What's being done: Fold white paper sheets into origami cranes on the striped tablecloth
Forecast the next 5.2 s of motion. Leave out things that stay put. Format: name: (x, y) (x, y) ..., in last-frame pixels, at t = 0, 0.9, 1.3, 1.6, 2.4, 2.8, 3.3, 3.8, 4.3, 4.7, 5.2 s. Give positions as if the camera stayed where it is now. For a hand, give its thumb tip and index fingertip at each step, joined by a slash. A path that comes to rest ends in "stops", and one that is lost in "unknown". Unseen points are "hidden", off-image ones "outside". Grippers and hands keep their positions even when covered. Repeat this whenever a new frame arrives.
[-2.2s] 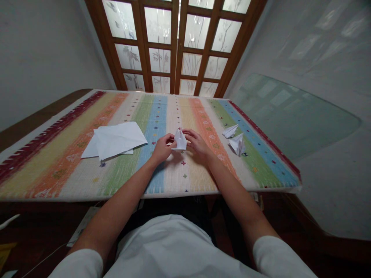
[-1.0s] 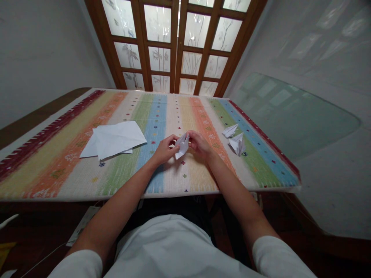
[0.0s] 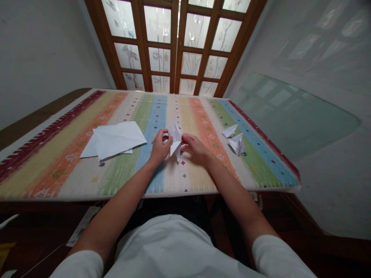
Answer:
white origami paper: (176, 141) (181, 142) (182, 142) (181, 143) (180, 145) (181, 143) (183, 144) (180, 137) (168, 133) (167, 131) (176, 136)
left hand: (172, 136)/(170, 135) (183, 147)/(179, 142) (179, 144)/(175, 139) (178, 142)/(173, 135) (181, 143)/(176, 138) (180, 144)/(178, 138) (179, 144)/(180, 138) (177, 139)/(173, 139) (168, 133)/(166, 135) (168, 134)/(165, 134) (173, 140)/(173, 136)
right hand: (181, 138)/(179, 141) (178, 141)/(180, 137) (181, 138)/(181, 136) (180, 140)/(180, 138) (179, 140)/(181, 139) (180, 140)/(180, 139) (181, 143)/(179, 138) (183, 138)/(186, 135) (175, 145)/(180, 142) (176, 141)/(183, 142) (178, 141)/(184, 137)

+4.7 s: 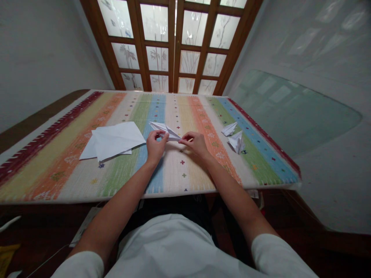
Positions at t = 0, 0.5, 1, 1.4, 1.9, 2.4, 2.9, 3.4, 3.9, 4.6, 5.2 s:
white origami paper: (166, 131) (175, 135) (180, 140) (179, 139) (179, 138) (178, 139) (178, 140) (178, 143) (181, 145) (183, 137) (180, 141)
left hand: (167, 134)/(164, 133) (172, 140)/(172, 135) (175, 142)/(174, 134) (176, 141)/(171, 129) (176, 142)/(173, 131) (170, 132)/(172, 131) (179, 143)/(175, 139) (178, 139)/(172, 132) (178, 137)/(178, 140) (176, 136)/(174, 140) (166, 138)/(164, 136)
right hand: (175, 140)/(182, 142) (177, 141)/(183, 136) (183, 137)/(182, 137) (183, 137)/(183, 136) (182, 139)/(181, 130) (185, 137)/(184, 142) (181, 139)/(179, 134) (184, 137)/(184, 142) (182, 136)/(183, 140) (194, 129)/(190, 133) (189, 138)/(192, 135)

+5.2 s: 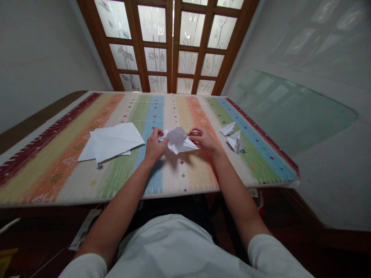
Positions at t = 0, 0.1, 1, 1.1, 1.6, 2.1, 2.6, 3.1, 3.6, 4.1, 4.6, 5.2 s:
white origami paper: (179, 141) (179, 143) (174, 141) (173, 142) (172, 142) (173, 146) (174, 148) (175, 152) (175, 151) (175, 151) (173, 152) (119, 137)
white origami paper: (227, 129) (227, 129) (227, 129) (227, 129) (227, 129) (227, 129) (227, 129) (227, 129) (227, 129) (227, 129) (227, 129) (216, 120)
left hand: (165, 138)/(162, 136) (168, 140)/(163, 137) (159, 141)/(159, 137) (160, 141)/(160, 137) (157, 145)/(156, 141) (161, 144)/(166, 142) (179, 161)/(174, 143) (180, 165)/(174, 146) (175, 168)/(171, 152) (172, 168)/(172, 163) (158, 159)/(166, 159) (119, 155)/(125, 144)
right hand: (187, 138)/(191, 135) (187, 139)/(190, 137) (187, 143)/(181, 140) (185, 144)/(179, 143) (182, 146)/(180, 146) (184, 149)/(179, 150) (190, 143)/(187, 147) (171, 147)/(168, 139) (172, 144)/(171, 136) (183, 133)/(179, 129) (231, 123)/(233, 118) (219, 116)/(215, 113)

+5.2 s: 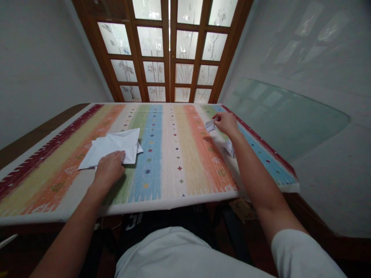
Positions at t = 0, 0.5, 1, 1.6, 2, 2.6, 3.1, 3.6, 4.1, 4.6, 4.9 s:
white origami paper: (211, 127) (177, 144) (177, 150) (176, 151) (177, 149) (176, 148) (176, 145) (171, 148) (173, 145) (171, 145) (167, 150)
left hand: (119, 163)/(125, 152) (177, 152)/(173, 143) (175, 153)/(171, 153) (173, 156)/(171, 158) (175, 154)/(172, 156) (173, 149)/(170, 152) (173, 150)/(171, 150) (173, 153)/(166, 148) (173, 150)/(171, 151) (169, 148)/(167, 148) (164, 147)/(164, 149)
right hand: (215, 122)/(210, 120) (180, 137)/(178, 134) (178, 146)/(179, 146) (179, 145)/(182, 144) (180, 143)/(183, 143) (184, 144)/(181, 139) (177, 150)/(178, 147) (172, 156)/(171, 150) (174, 152)/(174, 141) (176, 151)/(175, 151) (180, 151)/(176, 150)

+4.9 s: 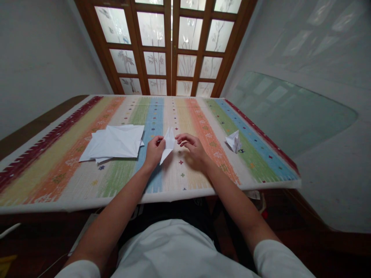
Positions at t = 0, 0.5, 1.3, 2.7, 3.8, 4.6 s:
white origami paper: (169, 144) (177, 147) (171, 144) (177, 147) (177, 152) (175, 147)
left hand: (165, 141)/(165, 143) (176, 144)/(175, 145) (169, 137)/(168, 138) (175, 150)/(171, 139) (178, 148)/(171, 143) (170, 144)/(167, 138)
right hand: (182, 146)/(177, 144) (182, 138)/(181, 134) (180, 141)/(176, 148) (178, 143)/(179, 140) (175, 147)/(174, 144) (180, 145)/(180, 137)

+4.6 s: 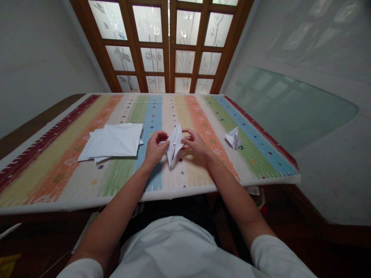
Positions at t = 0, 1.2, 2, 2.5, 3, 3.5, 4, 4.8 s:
white origami paper: (174, 144) (169, 132) (165, 129) (162, 129) (176, 136) (177, 137) (175, 141) (177, 147)
left hand: (169, 142)/(166, 136) (170, 142)/(167, 136) (169, 140)/(161, 129) (168, 139)/(157, 128) (177, 147)/(171, 129) (177, 148)/(172, 130) (169, 141)/(172, 132) (176, 146)/(171, 144)
right hand: (179, 142)/(179, 135) (175, 139)/(176, 143) (171, 149)/(175, 146) (172, 150)/(175, 146) (178, 138)/(178, 128) (179, 139)/(182, 132) (182, 137)/(184, 141) (181, 135)/(178, 139)

